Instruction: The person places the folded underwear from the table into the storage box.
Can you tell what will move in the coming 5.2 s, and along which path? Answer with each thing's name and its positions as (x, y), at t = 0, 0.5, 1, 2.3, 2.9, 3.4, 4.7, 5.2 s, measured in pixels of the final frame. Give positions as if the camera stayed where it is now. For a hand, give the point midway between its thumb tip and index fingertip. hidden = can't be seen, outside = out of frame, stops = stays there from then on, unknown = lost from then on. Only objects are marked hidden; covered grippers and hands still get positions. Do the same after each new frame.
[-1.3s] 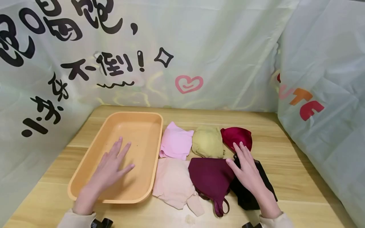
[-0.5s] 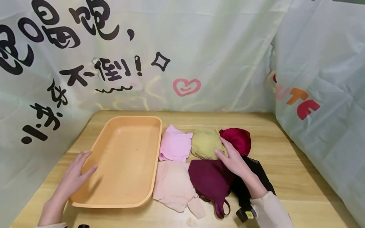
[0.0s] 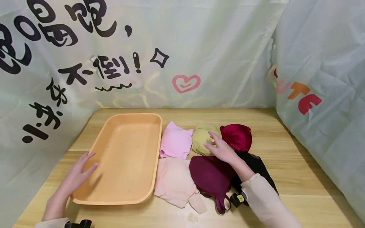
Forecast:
bright pink folded bra: (176, 141) (176, 141) (174, 142) (172, 141) (176, 127) (174, 118) (149, 140) (145, 138)
right hand: (210, 138) (192, 134) (188, 135) (182, 132) (189, 120) (188, 112) (159, 129) (154, 128)

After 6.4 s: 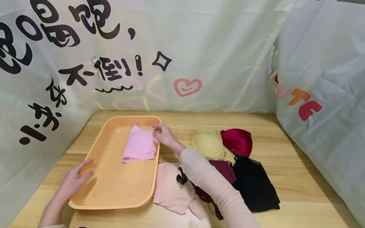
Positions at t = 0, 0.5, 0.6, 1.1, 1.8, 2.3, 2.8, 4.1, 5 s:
yellow-green folded bra: (208, 144) (208, 144) (208, 144) (208, 144) (208, 144) (208, 144) (208, 144) (208, 144) (212, 151)
right hand: (155, 129) (157, 131) (157, 131) (167, 128) (178, 126) (187, 127) (198, 128) (215, 137) (213, 142)

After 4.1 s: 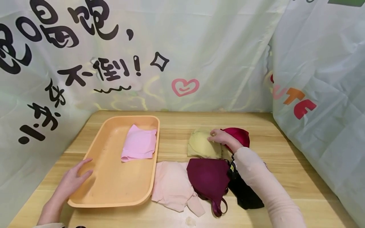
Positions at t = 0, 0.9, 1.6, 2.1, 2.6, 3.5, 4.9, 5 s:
yellow-green folded bra: (204, 144) (205, 145) (204, 143) (204, 138) (201, 132) (180, 125) (154, 130) (153, 130)
right hand: (213, 136) (211, 141) (210, 136) (210, 129) (210, 120) (191, 113) (164, 120) (163, 120)

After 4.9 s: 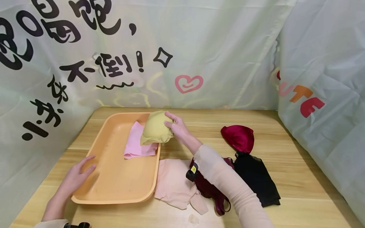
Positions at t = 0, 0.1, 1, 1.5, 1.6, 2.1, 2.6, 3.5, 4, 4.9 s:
yellow-green folded bra: (157, 128) (156, 128) (141, 127) (141, 132) (141, 132) stops
right hand: (167, 117) (166, 117) (151, 119) (150, 124) (151, 125) (155, 123) (159, 127) (186, 127) (201, 126) (228, 125)

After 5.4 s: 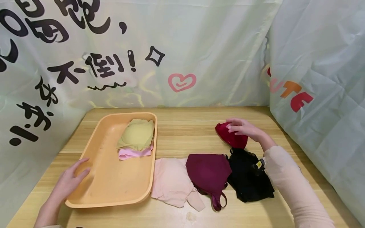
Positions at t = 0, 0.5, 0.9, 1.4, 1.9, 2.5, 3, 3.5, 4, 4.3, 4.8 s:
red satin folded bra: (232, 136) (232, 136) (232, 136) (230, 135) (232, 130) (228, 126) (219, 120) (213, 118) (198, 112) (189, 111) (174, 111)
right hand: (231, 125) (239, 124) (240, 121) (244, 129) (245, 124) (242, 116) (232, 112) (225, 110) (209, 106) (200, 105) (185, 105)

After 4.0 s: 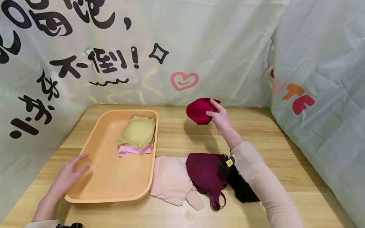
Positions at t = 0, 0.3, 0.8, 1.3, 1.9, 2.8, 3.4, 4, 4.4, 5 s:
red satin folded bra: (202, 111) (192, 110) (177, 109) (163, 112) (149, 116) (136, 123) (136, 127) stops
right hand: (212, 106) (202, 104) (188, 103) (172, 107) (158, 111) (145, 119) (148, 124) (157, 128) (162, 128) (166, 130)

